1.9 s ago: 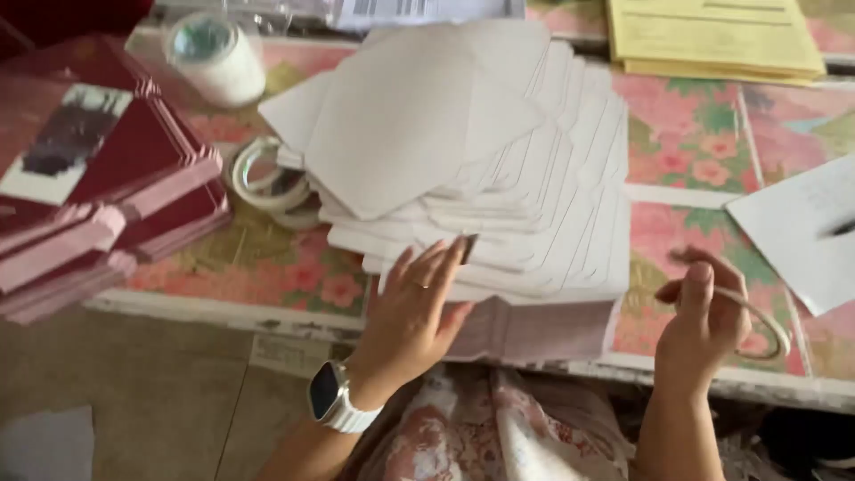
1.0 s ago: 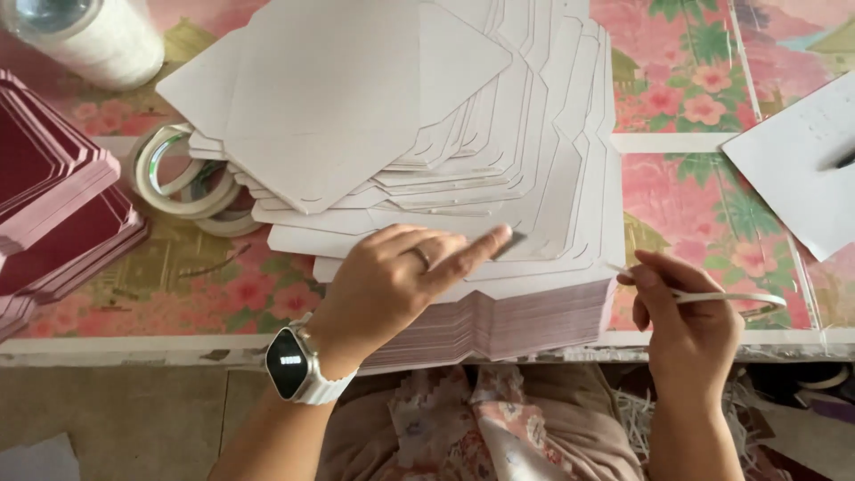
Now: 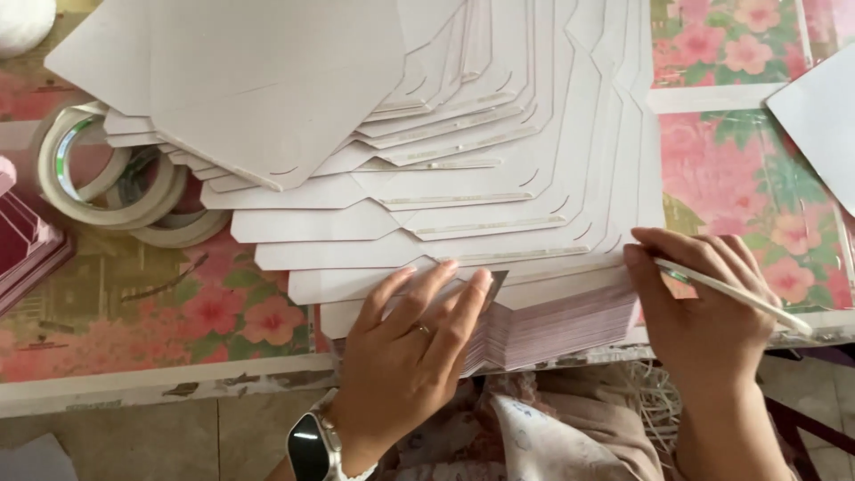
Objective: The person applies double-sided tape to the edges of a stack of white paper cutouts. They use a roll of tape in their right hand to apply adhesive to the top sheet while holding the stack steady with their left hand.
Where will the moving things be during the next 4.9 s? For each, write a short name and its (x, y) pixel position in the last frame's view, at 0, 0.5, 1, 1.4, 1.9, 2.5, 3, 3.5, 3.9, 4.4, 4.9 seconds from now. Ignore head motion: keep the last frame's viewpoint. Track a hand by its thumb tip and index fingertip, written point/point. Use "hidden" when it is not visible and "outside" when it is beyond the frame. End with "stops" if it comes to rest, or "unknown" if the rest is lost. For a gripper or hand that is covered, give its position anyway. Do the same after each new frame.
thin double-sided tape roll: (732, 294) (768, 314) (776, 358) (688, 310) (752, 304) (756, 318) (757, 335) (766, 311) (756, 307) (765, 328) (673, 341)
small metal cutting blade: (494, 286) (631, 274) (586, 273) (531, 312) (525, 310) (596, 243) (549, 269) (526, 311) (689, 276) (588, 265) (500, 309)
fanned pile of white paper cutouts: (321, 100) (321, 100) (321, 100) (321, 100) (321, 100) (341, 97) (339, 102) (339, 102) (339, 102) (345, 91) (327, 110)
left hand: (471, 318)/(487, 278) (634, 335)/(622, 269) (565, 322)/(568, 274) (506, 339)/(523, 303) (514, 340)/(513, 309) (544, 270)/(593, 237) (522, 308)/(531, 266) (518, 326)/(526, 303) (647, 322)/(678, 277) (602, 306)/(578, 259) (469, 338)/(487, 308)
right hand: (637, 243)/(640, 234) (704, 274)/(656, 238) (645, 317)/(641, 294) (574, 284)/(561, 257) (654, 250)/(666, 246) (684, 277)/(657, 237) (637, 296)/(638, 267) (671, 247)/(687, 232) (656, 251)/(654, 252) (674, 257)/(682, 236) (571, 285)/(564, 262)

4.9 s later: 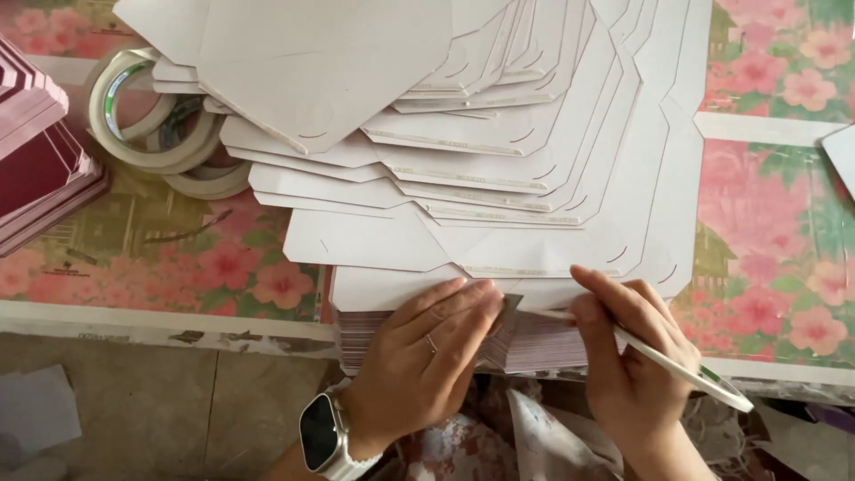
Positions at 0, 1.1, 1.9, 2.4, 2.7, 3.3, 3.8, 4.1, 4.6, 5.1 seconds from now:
thin double-sided tape roll: (684, 369) (748, 358) (707, 356) (763, 335) (814, 362) (779, 423) (766, 374) (756, 354) (788, 382) (747, 392)
small metal cutting blade: (509, 307) (609, 266) (604, 288) (601, 303) (764, 325) (597, 288) (531, 316) (526, 316) (568, 288) (600, 266)
fanned pile of white paper cutouts: (367, 80) (372, 85) (368, 74) (368, 74) (368, 74) (368, 74) (368, 74) (368, 74) (368, 74) (546, 62)
left hand: (473, 332)/(495, 303) (552, 275)/(602, 258) (507, 340)/(543, 306) (555, 338)/(584, 302) (671, 316)/(750, 321) (562, 317)/(588, 278) (512, 343)/(529, 315) (505, 330)/(523, 310) (580, 327)/(601, 296) (580, 335)/(588, 265)
right hand: (586, 296)/(581, 271) (692, 323)/(663, 258) (611, 294)/(621, 253) (667, 274)/(689, 259) (697, 277)/(712, 274) (667, 335)/(681, 313) (682, 289)/(701, 279) (673, 283)/(685, 278) (708, 306)/(701, 293) (705, 334)/(673, 298)

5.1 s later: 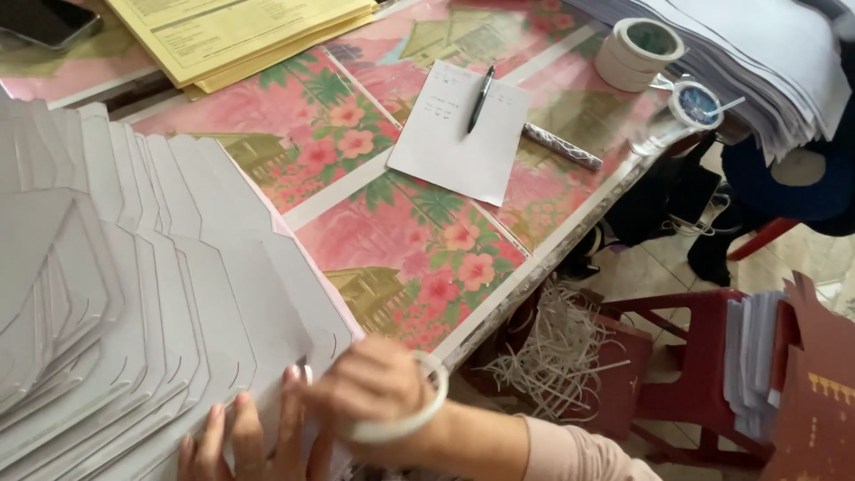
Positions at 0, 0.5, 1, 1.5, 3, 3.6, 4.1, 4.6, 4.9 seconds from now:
thin double-sided tape roll: (394, 401) (372, 400) (411, 345) (406, 369) (359, 392) (418, 336) (420, 343) (399, 445) (351, 422)
small metal cutting blade: (303, 367) outside outside (324, 385) outside outside (279, 387) (279, 420) outside
fanned pile of white paper cutouts: (67, 307) outside outside outside outside outside outside outside outside
left hand: (332, 433)/(295, 374) outside outside (331, 422)/(291, 400) outside outside (270, 425)/(244, 415) (295, 455)/(258, 422) outside
right hand: (324, 401)/(299, 388) (296, 414)/(272, 398) (345, 343)/(339, 326) (328, 366)/(321, 359) (285, 413)/(266, 405) (344, 335)/(347, 329) (336, 341)/(337, 330) (321, 447)/(306, 420) (276, 432)/(256, 406)

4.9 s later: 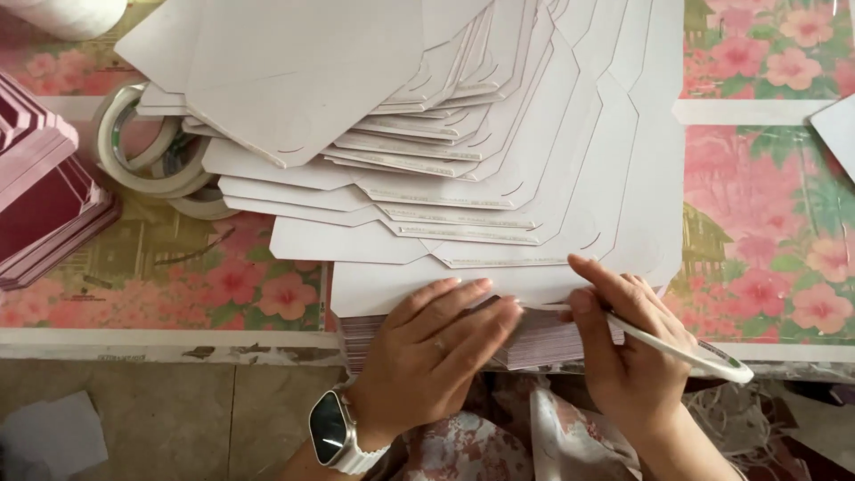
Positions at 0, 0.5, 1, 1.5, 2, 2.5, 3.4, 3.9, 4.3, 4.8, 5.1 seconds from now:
thin double-sided tape roll: (679, 346) (752, 332) (719, 340) (718, 366) (765, 336) (806, 343) (648, 371) (764, 367) (756, 405) (679, 414) (699, 397)
small metal cutting blade: (518, 311) (614, 292) (569, 239) (509, 297) (523, 304) (730, 292) (503, 318) (525, 307) (508, 336) (512, 343) (537, 353)
left hand: (482, 337)/(512, 312) (567, 327)/(603, 293) (516, 271)/(557, 233) (484, 328)/(498, 290) (497, 326)/(513, 298) (644, 304)/(707, 292) (480, 339)/(497, 316) (488, 333)/(516, 298) (526, 369)/(495, 322) (521, 386)/(509, 332) (532, 389)/(527, 341)
right hand: (584, 292)/(582, 258) (664, 267)/(673, 261) (653, 306)/(653, 244) (624, 301)/(618, 275) (664, 272)/(684, 257) (683, 259)/(696, 254) (557, 302)/(556, 306) (662, 294)/(670, 291) (672, 331)/(669, 268) (567, 385)/(541, 355) (577, 347)/(558, 333)

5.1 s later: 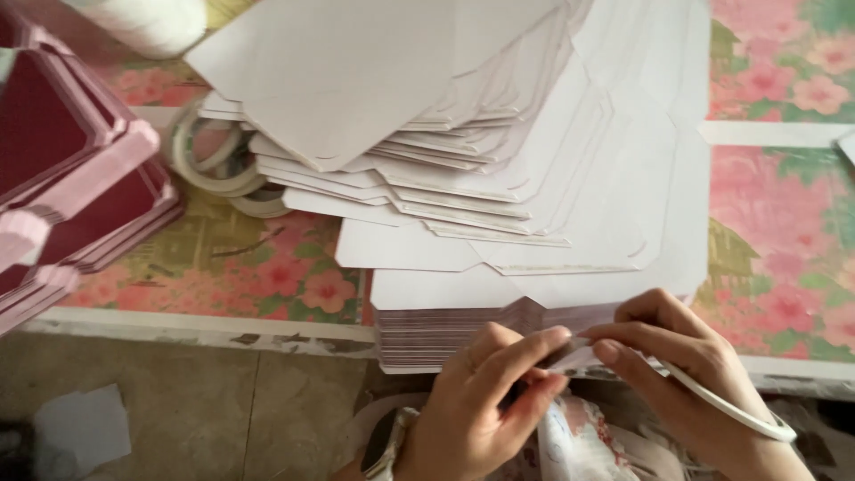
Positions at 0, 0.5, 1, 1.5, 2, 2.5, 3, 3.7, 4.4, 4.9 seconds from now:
thin double-sided tape roll: (724, 401) (766, 350) (832, 390) (737, 356) (818, 387) (802, 362) (796, 365) (692, 345) (789, 329) (775, 353)
small metal cutting blade: (566, 347) (518, 297) (537, 308) (513, 318) (544, 312) (631, 302) (624, 252) (554, 313) (690, 289) (595, 265)
left hand: (560, 384)/(558, 333) (512, 329)/(511, 286) (526, 338)/(528, 296) (494, 336)/(508, 310) (527, 332)/(538, 306) (591, 348)/(622, 307) (564, 289)/(618, 245) (504, 332)/(546, 306) (663, 332)/(682, 289) (623, 327)/(583, 255)
right hand: (603, 350)/(583, 337) (639, 309)/(626, 331) (723, 293)/(710, 272) (620, 302)/(614, 327) (696, 296)/(686, 283) (686, 286)/(692, 282) (719, 311)/(701, 247) (601, 291)/(589, 272) (686, 280)/(688, 271) (686, 282)/(693, 258)

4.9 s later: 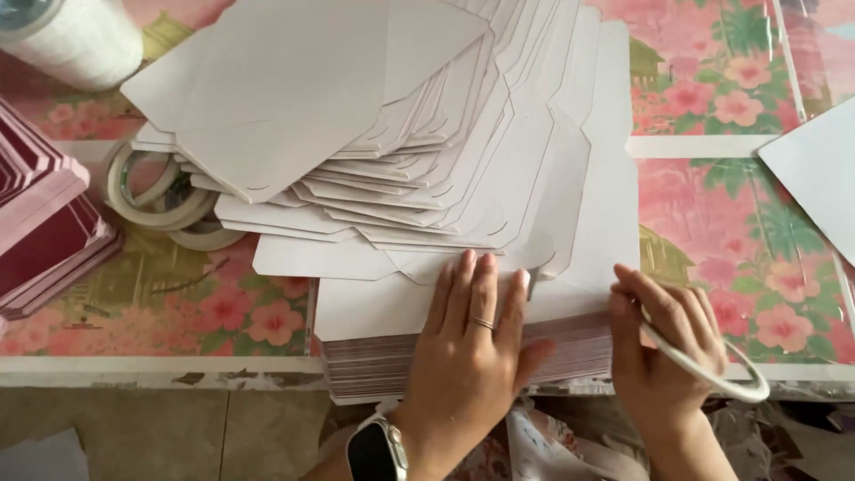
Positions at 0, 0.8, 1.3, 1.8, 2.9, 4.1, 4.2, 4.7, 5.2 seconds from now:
thin double-sided tape roll: (704, 361) (674, 356) (711, 344) (684, 363) (723, 338) (681, 356) (654, 348) (713, 339) (722, 371)
small metal cutting blade: (532, 283) (489, 323) (516, 295) (542, 267) (486, 322) (481, 302) (474, 328) (501, 323) (585, 279)
fanned pile of white paper cutouts: (327, 107) (321, 125) (321, 125) (314, 127) (313, 132) stops
left hand: (559, 344)/(521, 272) (461, 351)/(477, 319) (532, 357)/(559, 324) (492, 296)/(529, 265) (464, 339)/(475, 315) (465, 334)/(464, 298) (448, 346)/(463, 318) (489, 352)/(488, 320) (551, 298)/(566, 270)
right hand: (622, 294)/(627, 271) (574, 306)/(580, 273) (625, 288)/(629, 285) (621, 326)/(602, 268) (632, 280)/(645, 274) (585, 326)/(587, 294) (564, 319)/(561, 289) (624, 285)/(636, 276) (632, 284)/(619, 296)

